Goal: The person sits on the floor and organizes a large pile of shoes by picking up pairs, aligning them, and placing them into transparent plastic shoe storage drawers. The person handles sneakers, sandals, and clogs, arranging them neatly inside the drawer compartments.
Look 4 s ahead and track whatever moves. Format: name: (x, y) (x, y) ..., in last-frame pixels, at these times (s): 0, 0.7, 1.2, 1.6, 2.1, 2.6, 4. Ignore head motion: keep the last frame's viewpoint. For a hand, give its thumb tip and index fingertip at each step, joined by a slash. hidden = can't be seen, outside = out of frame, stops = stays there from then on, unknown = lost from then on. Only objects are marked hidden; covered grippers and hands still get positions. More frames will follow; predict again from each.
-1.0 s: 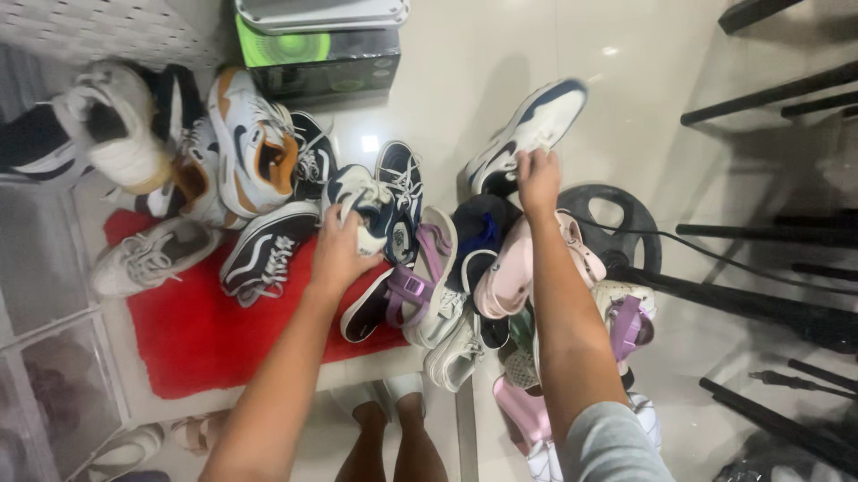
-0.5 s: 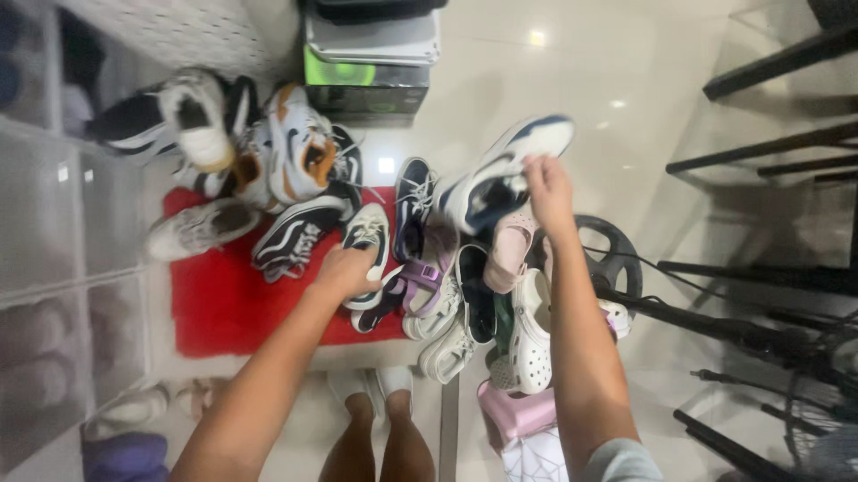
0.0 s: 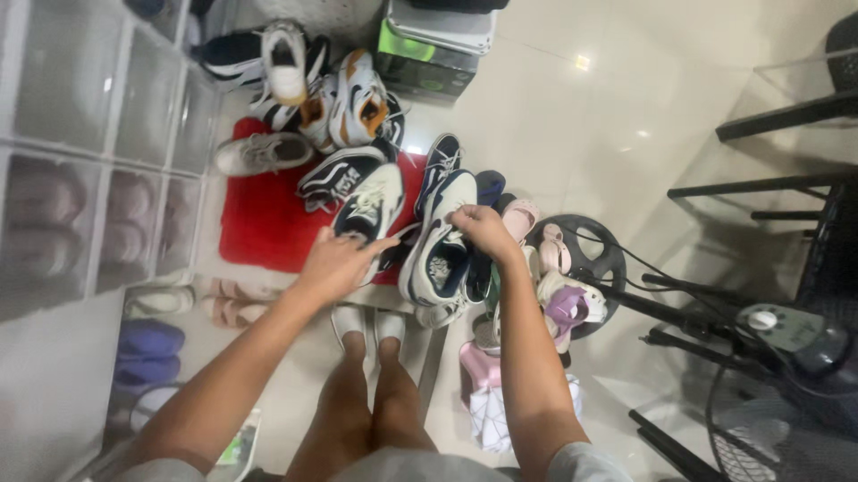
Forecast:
white and navy Nike sneaker: (369, 214) (338, 301) (270, 382) (120, 410) outside outside outside
white and navy Nike sneaker: (442, 244) (418, 287) (320, 321) (138, 313) outside outside outside
left hand: (368, 260)/(398, 236) (407, 392)/(397, 339) (320, 375)/(291, 342) (129, 368)/(102, 339) outside outside outside
right hand: (451, 219)/(454, 229) (394, 245)/(402, 247) (302, 255)/(300, 248) (182, 262)/(168, 241) outside outside outside

